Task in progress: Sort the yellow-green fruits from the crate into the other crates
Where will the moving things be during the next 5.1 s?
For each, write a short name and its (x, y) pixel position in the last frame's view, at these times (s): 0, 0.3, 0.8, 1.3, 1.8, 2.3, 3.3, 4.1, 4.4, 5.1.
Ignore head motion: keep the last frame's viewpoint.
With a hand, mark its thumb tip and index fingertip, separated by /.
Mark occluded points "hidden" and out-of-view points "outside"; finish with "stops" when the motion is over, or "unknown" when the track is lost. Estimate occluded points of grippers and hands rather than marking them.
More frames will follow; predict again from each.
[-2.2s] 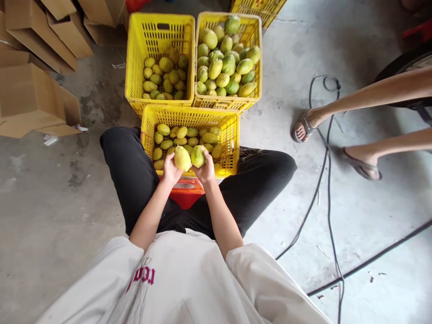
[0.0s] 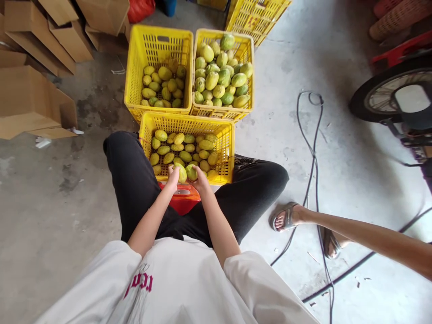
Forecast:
yellow oval fruit: (180, 173) (179, 173) (180, 175) (173, 158) hidden hidden hidden hidden hidden hidden
greenish oval fruit: (192, 172) (199, 160) hidden hidden hidden hidden hidden hidden hidden hidden
yellow ridged fruit: hidden hidden hidden hidden hidden hidden hidden (170, 160) (169, 161) (178, 130)
yellow-green blotchy fruit: hidden hidden hidden hidden hidden hidden hidden (178, 174) (181, 173) (201, 138)
left hand: (179, 165)/(176, 164) (180, 166)/(174, 165) (181, 168)/(175, 167) (168, 135)/(169, 135) (177, 157)/(175, 158) (179, 176)/(176, 174) (169, 176)/(167, 178) (172, 164)/(168, 159) (172, 163)/(168, 159) (177, 127)/(178, 126)
right hand: (190, 161)/(191, 164) (203, 148)/(202, 151) (199, 155)/(201, 151) (179, 178)/(182, 175) (184, 176)/(182, 178) (182, 178)/(183, 180) (170, 179)/(167, 183) (175, 172)/(173, 172) (179, 172)/(179, 170) (198, 136)/(193, 135)

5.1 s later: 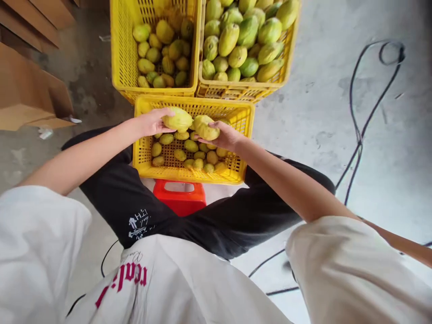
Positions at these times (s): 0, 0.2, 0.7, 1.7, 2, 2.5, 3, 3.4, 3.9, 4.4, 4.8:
yellow ridged fruit: (178, 119) (183, 114) (188, 128) (185, 127) (189, 125) (186, 124) (191, 125) stops
yellow-green blotchy fruit: (206, 128) (215, 121) (209, 129) (210, 132) (211, 132) (208, 127) (212, 127) (211, 125) (210, 128) (207, 132) (209, 134)
left hand: (176, 115)/(178, 114) (183, 107)/(187, 107) (191, 109)/(198, 122) (193, 107)/(198, 114) (188, 109)/(196, 116) (184, 108)/(193, 109) (197, 116)/(200, 113) (192, 113)/(198, 112) (195, 111)/(199, 113) (202, 115)/(201, 114) (201, 121)/(197, 114)
right hand: (202, 125)/(196, 124) (212, 116)/(205, 115) (213, 110)/(198, 117) (212, 112)/(207, 120) (215, 104)/(205, 117) (215, 104)/(205, 112) (215, 105)/(205, 110) (209, 111)/(208, 114) (207, 111)/(208, 114) (206, 115)/(203, 117) (200, 120)/(209, 122)

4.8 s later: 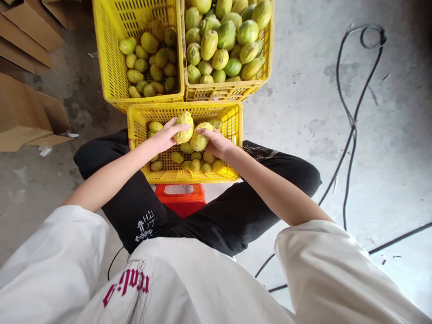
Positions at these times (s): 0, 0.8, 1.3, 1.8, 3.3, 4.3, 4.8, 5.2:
yellow-green blotchy fruit: (200, 137) (203, 130) (202, 131) (199, 129) (202, 127) (206, 124) (202, 124) (202, 124)
left hand: (191, 125)/(188, 118) (195, 120)/(189, 119) (183, 119)/(187, 118) (189, 119)/(188, 120) (193, 112)/(190, 114) (183, 119)/(187, 115) (182, 111)/(183, 106) (180, 117)/(192, 110)
right hand: (190, 124)/(200, 125) (203, 117)/(196, 117) (198, 112)/(198, 116) (195, 115)/(195, 115) (194, 110)/(196, 111) (194, 119)/(198, 112) (198, 113)/(200, 115) (198, 106)/(197, 114)

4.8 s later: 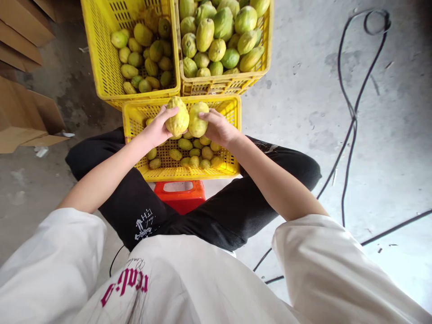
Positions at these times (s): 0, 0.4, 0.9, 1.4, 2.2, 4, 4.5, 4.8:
left hand: (178, 107)/(178, 101) (176, 113)/(188, 106) (180, 102)/(186, 110) (174, 109)/(187, 107) (174, 112)/(184, 110) (177, 115)/(186, 110) (189, 114)/(184, 107) (177, 114)/(184, 111)
right hand: (193, 109)/(196, 110) (194, 101)/(193, 109) (189, 108)/(190, 110) (196, 108)/(190, 108) (197, 106)/(194, 109) (199, 109)/(192, 103) (186, 111)/(195, 110) (189, 109)/(197, 101)

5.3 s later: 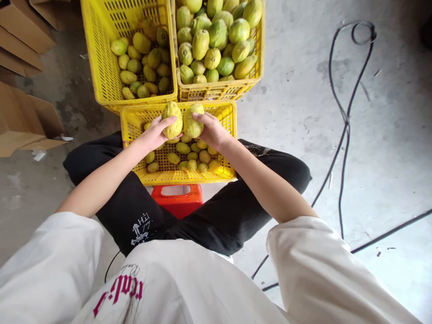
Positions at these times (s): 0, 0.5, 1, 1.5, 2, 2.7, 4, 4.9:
left hand: (182, 108)/(182, 108) (177, 110)/(179, 111) (181, 112)/(181, 112) (177, 105)/(183, 107) (176, 109)/(179, 110) (175, 109)/(174, 105) (182, 122)/(176, 114) (179, 124)/(176, 118)
right hand: (184, 111)/(191, 114) (197, 104)/(191, 108) (183, 106)/(188, 113) (193, 105)/(190, 113) (184, 106)/(190, 114) (193, 104)/(188, 108) (187, 112)/(195, 106) unknown

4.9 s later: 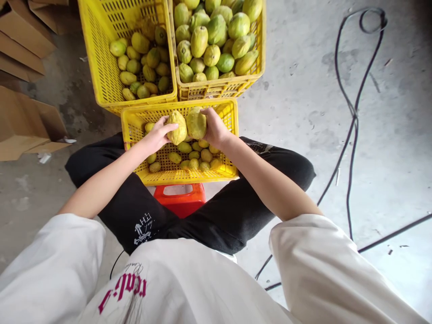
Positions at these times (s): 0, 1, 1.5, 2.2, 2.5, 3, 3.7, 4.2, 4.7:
left hand: (179, 125)/(175, 118) (173, 116)/(177, 111) (173, 110)/(174, 108) (181, 115)/(178, 106) (179, 116)/(174, 107) (179, 113)/(175, 110) (173, 118)/(176, 110) (178, 117)/(172, 100) (182, 118)/(174, 104)

